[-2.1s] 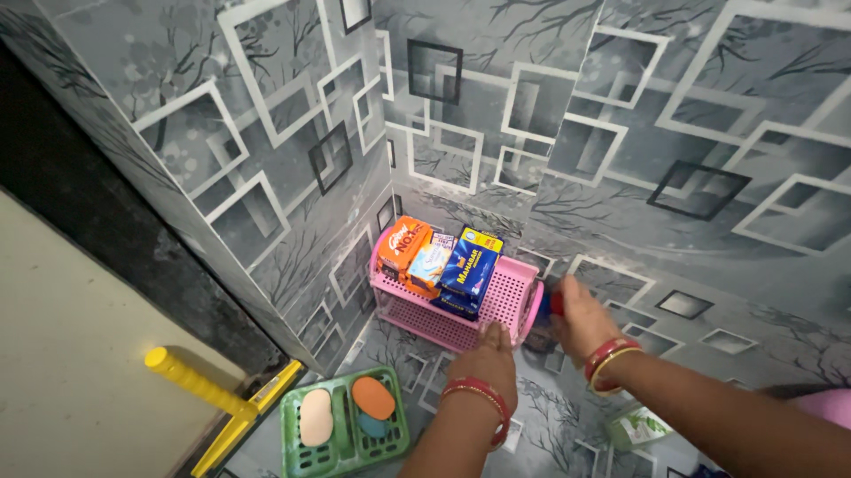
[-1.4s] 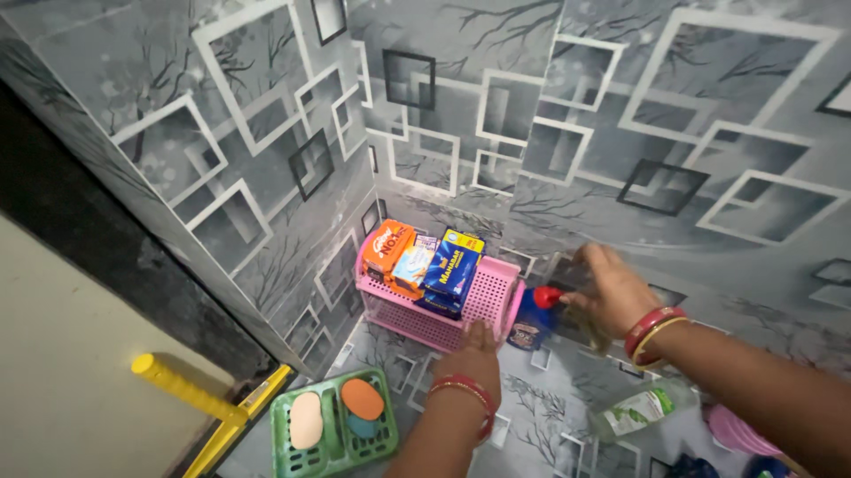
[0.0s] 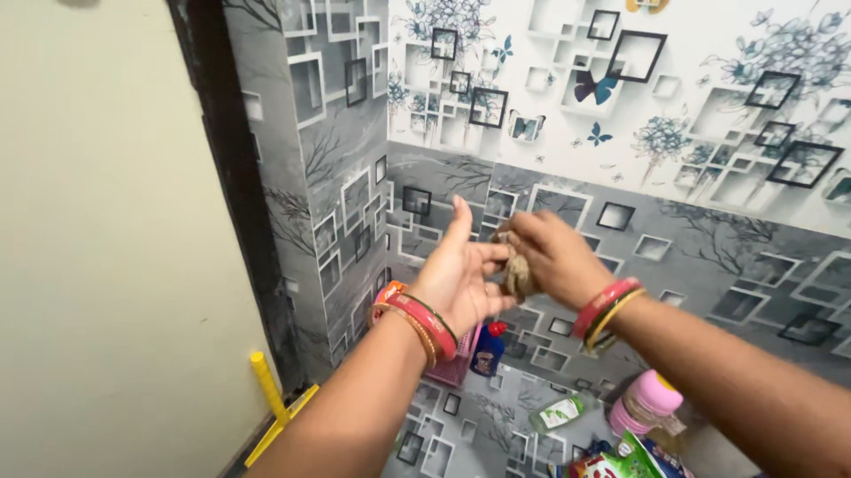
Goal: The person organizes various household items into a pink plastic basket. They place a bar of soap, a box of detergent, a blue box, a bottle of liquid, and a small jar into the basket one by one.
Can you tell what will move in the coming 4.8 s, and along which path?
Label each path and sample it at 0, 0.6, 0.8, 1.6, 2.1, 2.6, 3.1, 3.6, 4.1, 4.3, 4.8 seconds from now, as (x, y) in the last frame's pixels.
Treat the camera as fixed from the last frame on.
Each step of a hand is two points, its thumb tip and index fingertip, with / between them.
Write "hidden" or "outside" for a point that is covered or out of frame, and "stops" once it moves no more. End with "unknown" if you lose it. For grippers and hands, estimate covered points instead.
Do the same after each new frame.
beige wiping cloth: (516, 270) (500, 259) (508, 266) (578, 351) (611, 391) (576, 438) (555, 456) (546, 444) (538, 455) (535, 459) (541, 349)
clear bottle with green label: (560, 413) (560, 413) (560, 413) (560, 413) (560, 413) (560, 413) (560, 413) (525, 404) (520, 419) (520, 418) (515, 307)
left hand: (455, 201)/(522, 253) (472, 236)/(496, 237) (485, 233)/(507, 244) (631, 303)/(629, 321) (554, 370)/(550, 377) (538, 401)/(528, 393) (527, 399)/(523, 395) (517, 400)/(515, 398) (515, 399)/(513, 398) (511, 379)/(510, 378) (500, 299)/(511, 309)
right hand: (514, 241)/(506, 235) (514, 226)/(509, 217) (499, 255)/(499, 233) (602, 325)/(591, 312) (602, 358)/(600, 381) (568, 423)/(574, 416) (555, 460)/(556, 424) (536, 447)/(538, 430) (527, 452)/(538, 417) (520, 452)/(532, 434) (519, 322)/(514, 325)

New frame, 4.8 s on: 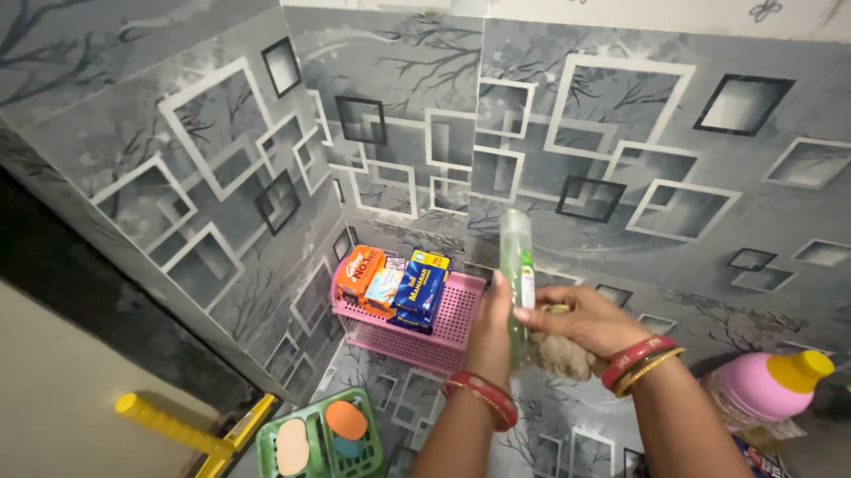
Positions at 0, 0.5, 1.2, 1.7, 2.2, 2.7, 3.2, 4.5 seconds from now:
beige wiping cloth: (561, 351) (514, 286) (464, 285) (618, 233) (509, 326) (567, 310) (524, 292) (526, 307)
clear bottle with green label: (519, 285) (519, 262) (466, 221) (572, 275) (454, 237) (522, 276) (494, 268) (473, 267)
left hand: (494, 275)/(514, 282) (485, 245)/(526, 272) (427, 211)/(482, 233) (555, 246)/(580, 277) (435, 226)/(465, 231) (501, 280)/(507, 266) (451, 290)/(450, 282) (477, 300)/(465, 258)
right hand: (525, 311)/(519, 309) (514, 277)/(502, 249) (469, 305)/(459, 260) (613, 222)/(610, 190) (491, 313)/(489, 323) (535, 283)/(546, 234) (499, 271)/(515, 243) (503, 278)/(523, 263)

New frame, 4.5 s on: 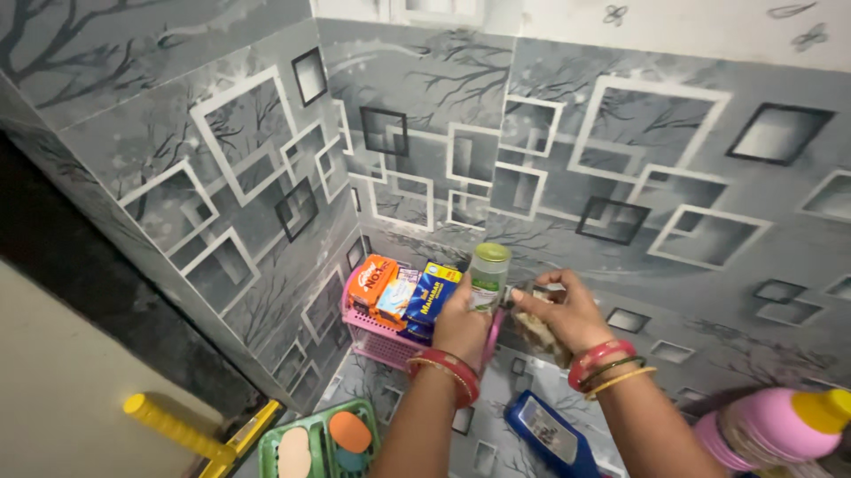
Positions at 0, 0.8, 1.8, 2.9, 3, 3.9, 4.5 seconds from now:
beige wiping cloth: (540, 325) (846, 363) outside outside outside outside (674, 434)
red toothpaste box: hidden hidden hidden (790, 424) (790, 412) (740, 342) (611, 281)
left hand: (490, 315)/(479, 272) (768, 360)/(778, 357) outside (771, 394)/(794, 421) (758, 370)/(815, 414) (679, 267)/(750, 284) (496, 232)/(598, 242)
right hand: (518, 295)/(538, 280) (806, 305)/(816, 309) outside (838, 456)/(815, 444) outside/(837, 391) outside (643, 427)/(644, 358)

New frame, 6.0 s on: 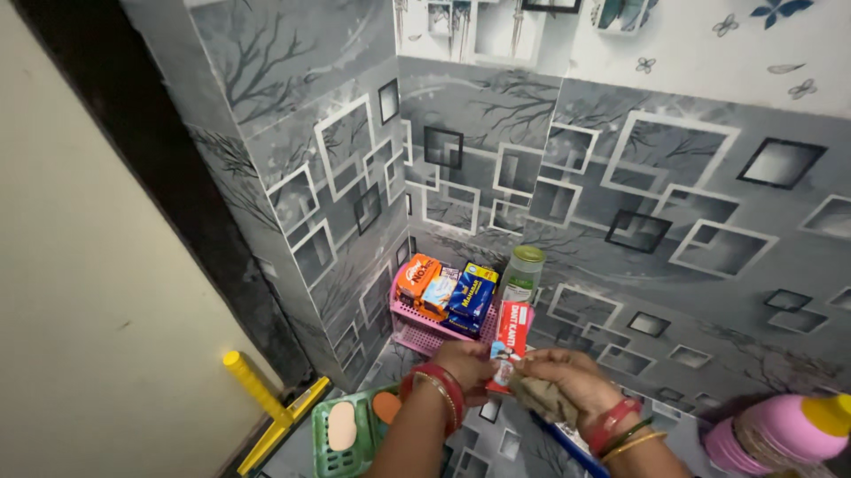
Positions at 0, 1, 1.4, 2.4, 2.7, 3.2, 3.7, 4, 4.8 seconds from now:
beige wiping cloth: (543, 396) (524, 367) (534, 374) (486, 390) (492, 370) (590, 301) (799, 361) outside outside
red toothpaste box: (509, 347) (509, 316) stops
pink bottle with yellow cap: (777, 438) (777, 438) (777, 438) (777, 438) (777, 438) (777, 438) (777, 438) (777, 438) (814, 430)
left hand: (500, 363)/(501, 355) (501, 342)/(486, 305) (500, 340)/(505, 354) (480, 348)/(485, 341) (482, 326)/(488, 329) (544, 255)/(579, 257) (729, 302)/(798, 334) (847, 409)/(848, 420) (844, 473)/(805, 430)
right hand: (527, 366)/(524, 361) (514, 343)/(525, 318) (535, 337)/(537, 346) (519, 326)/(512, 304) (534, 303)/(541, 284) (593, 334)/(573, 274) (783, 369)/(754, 334) outside outside

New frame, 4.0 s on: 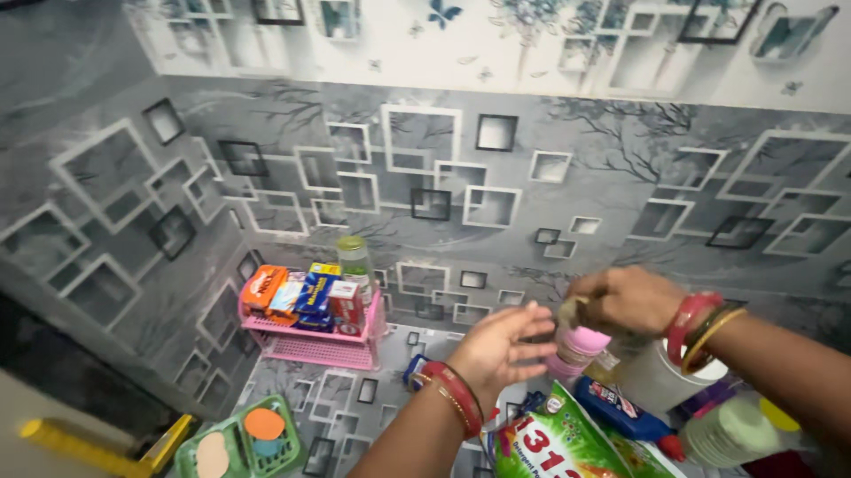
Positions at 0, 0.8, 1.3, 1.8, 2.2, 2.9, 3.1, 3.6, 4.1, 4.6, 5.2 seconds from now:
beige wiping cloth: (572, 312) (669, 306) (655, 311) (638, 308) (612, 318) (606, 357) (595, 357) hidden hidden hidden (441, 411)
pink bottle with yellow cap: (578, 349) (587, 330) (588, 329) (585, 338) stops
green 1313 detergent bag: (548, 442) (548, 442) (548, 442) (548, 442) (548, 442) (548, 442) (551, 451) (499, 418) (500, 418) (505, 412) (441, 398)
blue and yellow soap packet: hidden hidden hidden hidden hidden hidden hidden (558, 418) (551, 406) (544, 393) (430, 369)
left hand: (532, 304)/(549, 312) (602, 354)/(581, 330) (621, 322)/(602, 296) (606, 321)/(589, 306) (601, 322)/(585, 304) (541, 399)/(548, 391) (537, 387)/(540, 385) (458, 372)/(458, 363) (544, 382)/(543, 382) (521, 373)/(518, 377) (393, 381)/(392, 380)
right hand: (585, 312)/(575, 306) (661, 307)/(666, 297) (657, 328)/(644, 300) (634, 312)/(628, 294) (613, 331)/(606, 313) (611, 374)/(602, 356) (602, 380)/(590, 362) (563, 380)/(555, 376) (547, 444)/(553, 403) (542, 420)/(559, 388) (429, 408)/(445, 380)

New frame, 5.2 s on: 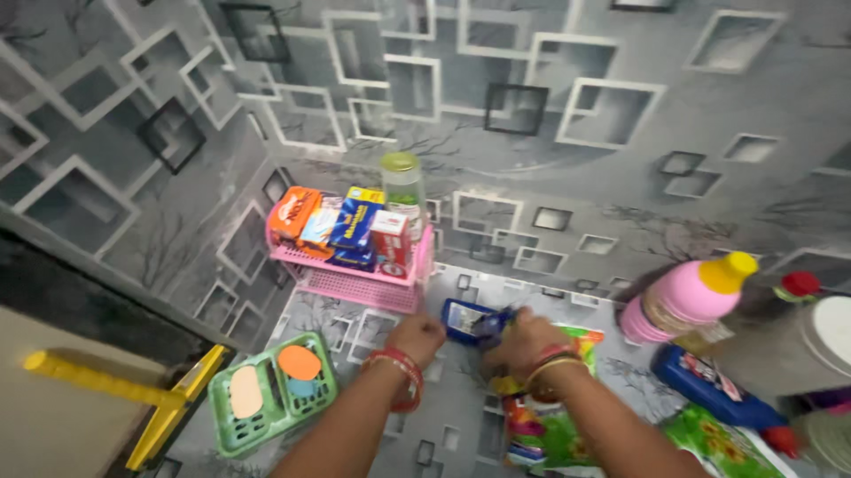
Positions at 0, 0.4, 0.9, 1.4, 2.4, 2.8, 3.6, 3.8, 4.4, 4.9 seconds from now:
beige wiping cloth: (503, 376) (418, 398) (451, 347) (394, 318) (293, 260) (335, 315) (363, 307) (366, 306) (370, 298) (399, 327)
blue and yellow soap packet: (492, 327) (417, 358) (418, 356) (414, 348) (291, 209) (305, 234) (362, 205) stops
blue and yellow soap packet: hidden (384, 375) (314, 376) (314, 376) (314, 376) (314, 376) (314, 376) (314, 376) (314, 376) hidden
left hand: (443, 332)/(441, 330) (405, 365)/(406, 368) (391, 317)/(426, 337) (401, 295)/(425, 299) (276, 165)/(297, 201) (295, 224)/(288, 231) (365, 245)/(338, 204) (360, 243)/(338, 193) (325, 249)/(303, 207) (286, 279)/(283, 257)
right hand: (489, 372)/(507, 338) (398, 391)/(422, 358) (430, 307)/(439, 334) (401, 339)/(397, 310) (284, 270)/(286, 253) (319, 293)/(326, 296) (351, 281)/(347, 279) (352, 274)/(346, 275) (367, 282)/(366, 283) (390, 330)/(397, 322)

